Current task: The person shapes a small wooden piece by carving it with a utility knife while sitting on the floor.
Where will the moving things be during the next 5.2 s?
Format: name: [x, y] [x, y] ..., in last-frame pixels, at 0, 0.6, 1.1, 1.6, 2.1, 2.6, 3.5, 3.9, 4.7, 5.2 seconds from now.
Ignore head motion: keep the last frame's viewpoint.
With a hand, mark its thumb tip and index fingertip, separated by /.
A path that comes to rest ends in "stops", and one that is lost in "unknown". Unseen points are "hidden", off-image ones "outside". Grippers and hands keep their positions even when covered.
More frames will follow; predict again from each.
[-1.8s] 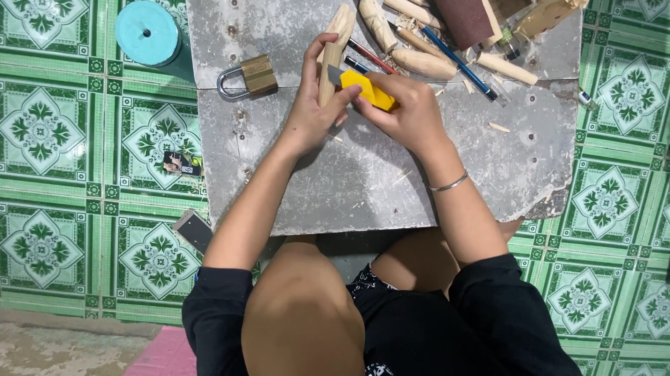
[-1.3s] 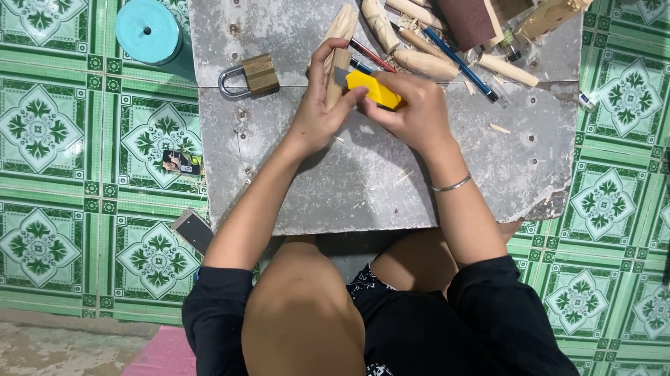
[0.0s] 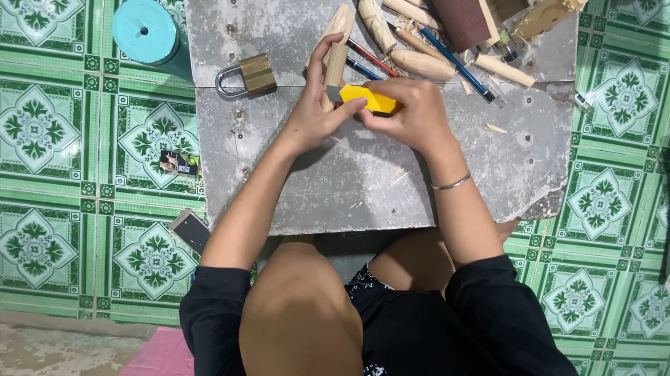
yellow utility knife: [366, 99] [365, 102] [373, 85] [365, 90] [363, 99] [363, 89] [365, 99] [366, 103] [361, 89] [364, 102]
left hand: [360, 106]/[336, 35] [363, 108]/[333, 30] [365, 107]/[330, 30] [360, 96]/[334, 30] [359, 104]/[336, 33] [356, 96]/[334, 31] [358, 107]/[336, 31] [358, 114]/[344, 37] [356, 93]/[332, 32] [354, 107]/[331, 33]
right hand: [364, 112]/[370, 87] [364, 113]/[365, 90] [365, 93]/[374, 72] [360, 97]/[367, 77] [360, 110]/[367, 89] [359, 99]/[367, 75] [362, 107]/[368, 89] [361, 115]/[365, 94] [355, 99]/[365, 79] [359, 113]/[363, 95]

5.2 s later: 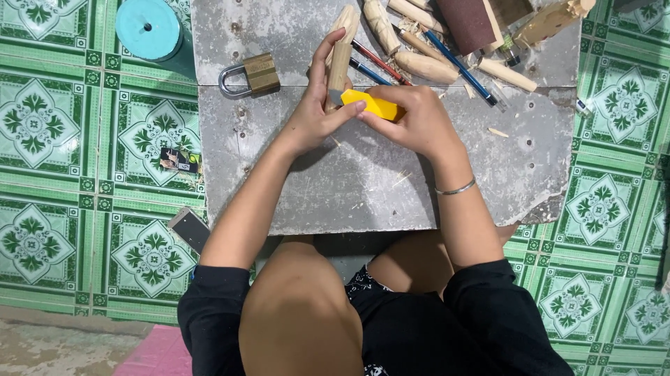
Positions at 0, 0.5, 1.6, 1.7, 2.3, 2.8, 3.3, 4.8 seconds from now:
left hand: [358, 108]/[338, 33] [358, 107]/[339, 30] [360, 111]/[350, 36] [359, 109]/[349, 36] [362, 110]/[346, 38] [361, 109]/[337, 34] [363, 114]/[348, 39] [360, 88]/[342, 33]

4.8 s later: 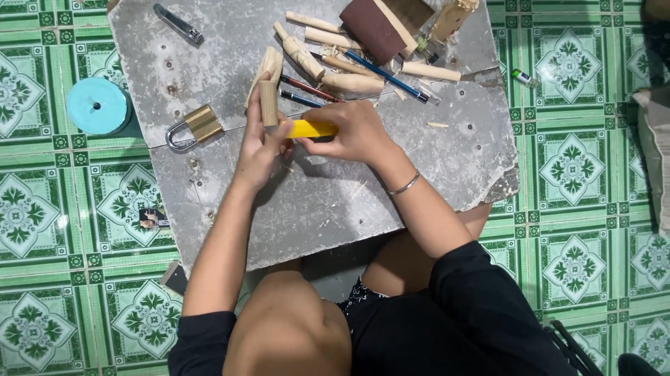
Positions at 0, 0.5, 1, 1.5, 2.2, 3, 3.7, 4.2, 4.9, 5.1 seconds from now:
yellow utility knife: [310, 128] [309, 121] [315, 112] [314, 123] [316, 116] [315, 120] [316, 127] [312, 105] [306, 122] [301, 113]
short wooden dowel piece: [269, 106] [276, 105] [273, 105] [278, 107] [281, 107] [283, 106] [278, 112] [269, 115] [268, 114] [262, 112]
left hand: [290, 119]/[263, 77] [306, 122]/[273, 70] [303, 108]/[263, 66] [310, 121]/[264, 66] [312, 113]/[275, 66] [309, 118]/[273, 62] [311, 140]/[266, 73] [299, 133]/[257, 76] [298, 133]/[260, 80] [290, 125]/[254, 78]
right hand: [302, 140]/[305, 124] [308, 129]/[311, 114] [315, 122]/[315, 105] [314, 136]/[310, 115] [315, 128]/[315, 109] [313, 133]/[312, 113] [313, 141]/[311, 120] [305, 118]/[309, 94] [304, 131]/[306, 109] [300, 126]/[303, 103]

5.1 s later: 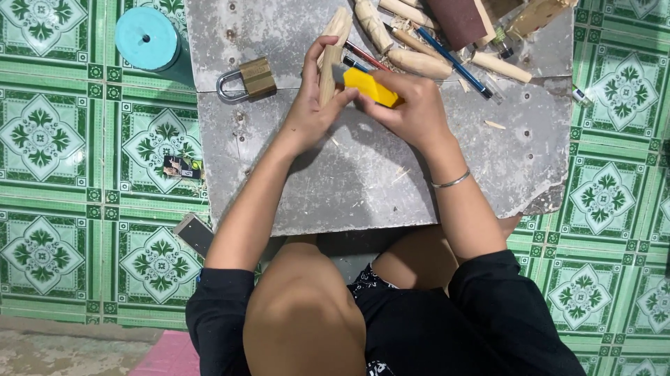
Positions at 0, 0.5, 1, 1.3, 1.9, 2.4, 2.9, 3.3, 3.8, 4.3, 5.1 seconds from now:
yellow utility knife: [368, 86] [367, 101] [365, 94] [368, 100] [366, 88] [370, 101] [367, 99] [368, 101] [368, 99] [369, 96] [371, 90]
left hand: [351, 96]/[332, 37] [358, 107]/[340, 37] [358, 98]/[336, 40] [359, 109]/[342, 38] [358, 86]/[332, 36] [361, 106]/[338, 40] [358, 101]/[327, 35] [362, 104]/[338, 39] [361, 108]/[344, 42] [362, 100]/[335, 40] [362, 103]/[353, 40]
right hand: [364, 100]/[373, 75] [362, 114]/[368, 91] [362, 106]/[369, 84] [365, 113]/[369, 89] [358, 99]/[368, 77] [366, 112]/[373, 89] [364, 110]/[368, 88] [365, 112]/[369, 89] [365, 112]/[371, 90] [367, 109]/[370, 84] [368, 102]/[375, 79]

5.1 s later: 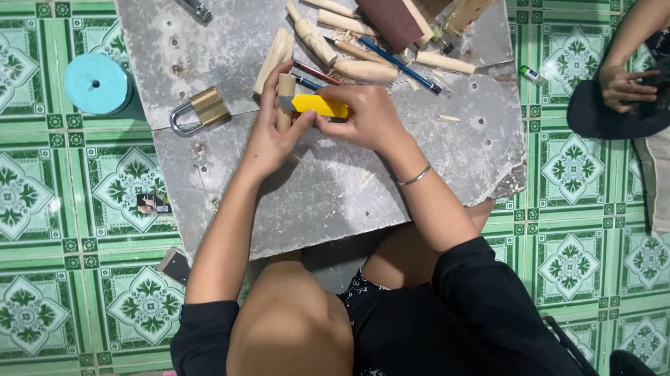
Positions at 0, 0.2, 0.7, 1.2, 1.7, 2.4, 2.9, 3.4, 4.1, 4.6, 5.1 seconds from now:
left hand: [312, 119]/[290, 62] [312, 115]/[291, 63] [310, 122]/[289, 59] [313, 106]/[288, 65] [312, 102]/[289, 74] [319, 105]/[298, 75] [313, 116]/[295, 67] [315, 103]/[294, 71] [312, 101]/[289, 69] [316, 118]/[286, 61] [311, 106]/[287, 69]

